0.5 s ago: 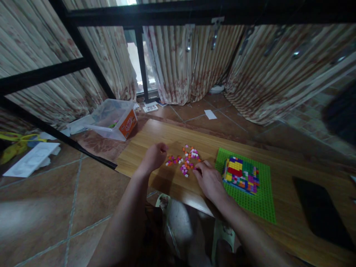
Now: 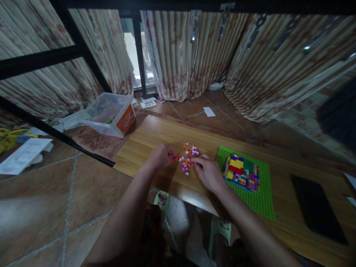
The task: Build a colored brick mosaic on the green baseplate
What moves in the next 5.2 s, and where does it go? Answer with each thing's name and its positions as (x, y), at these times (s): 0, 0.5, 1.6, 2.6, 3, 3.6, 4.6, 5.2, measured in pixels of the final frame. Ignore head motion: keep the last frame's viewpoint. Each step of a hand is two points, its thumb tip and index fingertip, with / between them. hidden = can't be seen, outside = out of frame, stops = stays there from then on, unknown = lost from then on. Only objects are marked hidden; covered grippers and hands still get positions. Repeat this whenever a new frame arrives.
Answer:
handful of magenta bricks: hidden hidden hidden (168, 145) (168, 146) (166, 144) (179, 153) (166, 149)
left hand: (173, 157)/(174, 160) (174, 157)/(174, 159) (186, 149)/(188, 153) (170, 138)/(171, 137) (170, 137)/(171, 137) (169, 137)/(170, 137) (179, 144)/(181, 143) (167, 140)/(169, 140)
right hand: (196, 163)/(189, 161) (195, 158)/(194, 159) (200, 153)/(199, 155) (195, 148)/(196, 151) (202, 151)/(199, 151) (205, 149)/(201, 149) (184, 149)/(182, 144) (190, 156)/(185, 158)

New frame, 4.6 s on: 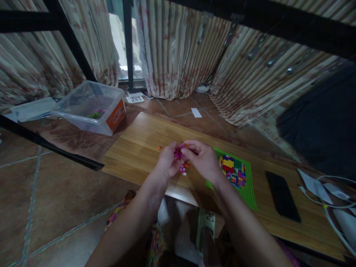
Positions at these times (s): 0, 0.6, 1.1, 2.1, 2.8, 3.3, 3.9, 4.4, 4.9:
handful of magenta bricks: (178, 154) (165, 149) (158, 146) (157, 145) (156, 145) (164, 152) (154, 145) (168, 151) (163, 149)
left hand: (178, 144)/(181, 144) (165, 141)/(168, 141) (160, 140)/(159, 138) (157, 138)/(158, 137) (155, 137)/(155, 136) (163, 142)/(163, 141) (153, 138)/(154, 137) (169, 142)/(170, 141) (163, 140)/(165, 139)
right hand: (184, 150)/(182, 145) (186, 157)/(182, 158) (178, 153)/(173, 154) (183, 156)/(181, 157) (174, 162)/(171, 163) (170, 147)/(168, 142) (169, 162)/(168, 163) (183, 147)/(179, 144) (183, 173)/(180, 172)

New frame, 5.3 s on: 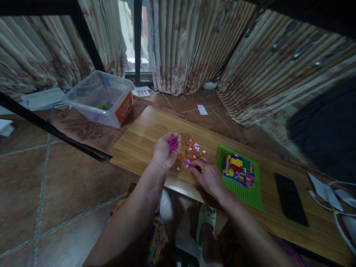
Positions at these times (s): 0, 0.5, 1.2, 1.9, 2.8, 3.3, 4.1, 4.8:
handful of magenta bricks: (173, 144) (174, 143) (176, 142) (177, 142) (222, 162) (233, 164) (240, 165) (249, 170)
left hand: (173, 135)/(175, 135) (204, 146)/(204, 156) (180, 137)/(182, 138) (182, 137)/(184, 137) (233, 157)/(227, 158) (244, 161)/(237, 161) (253, 160)/(242, 163) (265, 159)/(248, 167)
right hand: (191, 168)/(188, 168) (207, 152)/(201, 151) (196, 158)/(192, 158) (186, 160)/(183, 162) (260, 163)/(256, 162) (252, 162)/(249, 160) (263, 159)/(260, 156) (254, 165)/(251, 163)

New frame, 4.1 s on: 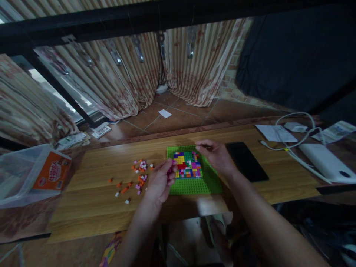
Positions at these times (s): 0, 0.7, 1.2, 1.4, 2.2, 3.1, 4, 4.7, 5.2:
handful of magenta bricks: (170, 171) (174, 174) (174, 174) (175, 174) (169, 169) (169, 170) (179, 176) (172, 173) (171, 173)
small magenta brick: hidden (177, 160) (176, 162) (178, 162) (195, 152) (194, 153) hidden hidden hidden
small magenta brick: hidden hidden hidden hidden hidden hidden hidden (206, 150) (196, 153)
left hand: (176, 161)/(175, 165) (177, 158)/(178, 169) (176, 158)/(180, 169) (178, 159)/(181, 169) (169, 155)/(176, 164) (173, 162)/(176, 162) (183, 162)/(188, 162) (175, 157)/(180, 162) (177, 159)/(178, 162)
right hand: (195, 149)/(194, 146) (179, 164)/(177, 163) (179, 166)/(177, 165) (180, 165)/(178, 163) (196, 153)/(196, 152) (194, 154)/(194, 154) (181, 169)/(180, 171) (205, 152)/(204, 151) (196, 154)/(196, 153)

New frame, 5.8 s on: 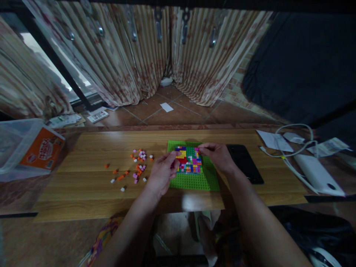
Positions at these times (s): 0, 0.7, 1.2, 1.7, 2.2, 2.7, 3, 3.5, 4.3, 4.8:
small magenta brick: hidden hidden hidden (183, 154) (196, 151) (196, 152) (196, 150) (197, 149) (195, 150) hidden
left hand: (179, 151)/(181, 155) (177, 149)/(183, 156) (177, 157)/(179, 158) (177, 155)/(182, 158) (173, 154)/(178, 154) (173, 154)/(177, 155) (172, 154)/(177, 156) (172, 153)/(176, 155) (165, 149)/(176, 153) (162, 146)/(178, 151)
right hand: (198, 149)/(198, 149) (198, 149)/(197, 148) (180, 161)/(175, 158) (186, 155)/(184, 156) (198, 153)/(196, 151) (198, 152)/(193, 151) (198, 152)/(194, 148) (198, 146)/(199, 145) (198, 146)/(196, 142) (178, 163)/(173, 161)

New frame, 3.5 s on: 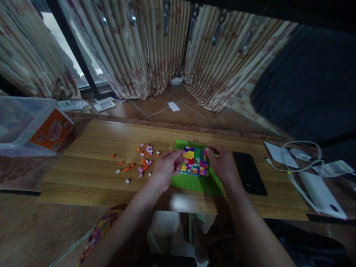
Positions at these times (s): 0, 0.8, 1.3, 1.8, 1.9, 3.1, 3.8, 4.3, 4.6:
left hand: (183, 152)/(186, 154) (176, 147)/(187, 152) (174, 143)/(190, 150) (171, 144)/(182, 149) (171, 145)/(181, 149) (175, 150)/(180, 151) (176, 151)/(180, 151) (176, 145)/(186, 150) (175, 143)/(190, 150)
right hand: (206, 149)/(207, 147) (210, 148)/(207, 144) (187, 162)/(182, 160) (212, 151)/(212, 151) (214, 151)/(215, 151) (206, 154)/(205, 154) (205, 150)/(205, 152) (214, 147)/(211, 149) (192, 164)/(184, 160)

